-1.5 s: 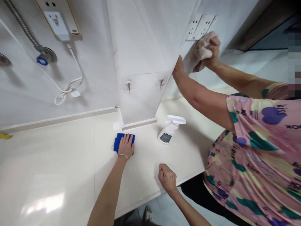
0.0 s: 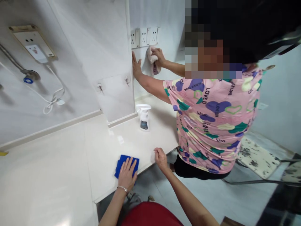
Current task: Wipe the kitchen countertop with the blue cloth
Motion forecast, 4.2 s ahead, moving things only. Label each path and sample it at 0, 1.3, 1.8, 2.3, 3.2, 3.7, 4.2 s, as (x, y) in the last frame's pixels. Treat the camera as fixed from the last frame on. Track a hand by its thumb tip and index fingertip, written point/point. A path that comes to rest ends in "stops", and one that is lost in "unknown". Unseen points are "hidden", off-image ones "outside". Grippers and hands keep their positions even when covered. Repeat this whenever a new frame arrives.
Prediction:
blue cloth: (127, 167) (137, 156) (155, 146) (160, 152) (127, 169) (94, 198) (71, 204)
left hand: (135, 170)/(136, 160) (114, 161)/(117, 155) unknown
right hand: (158, 152)/(154, 151) (135, 161)/(133, 149) (149, 153)/(149, 144) (157, 157)/(156, 153) (127, 177)/(122, 169) (98, 211)/(87, 208) (74, 219)/(63, 217)

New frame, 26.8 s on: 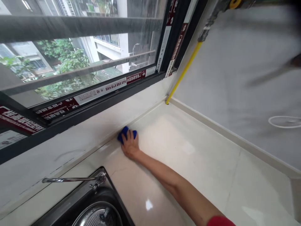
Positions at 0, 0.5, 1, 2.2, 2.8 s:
blue cloth: (127, 135) (140, 166) (180, 220) outside outside
right hand: (120, 145)/(121, 135) (137, 183)/(133, 165) (207, 225)/(195, 208) outside (186, 196)/(182, 185)

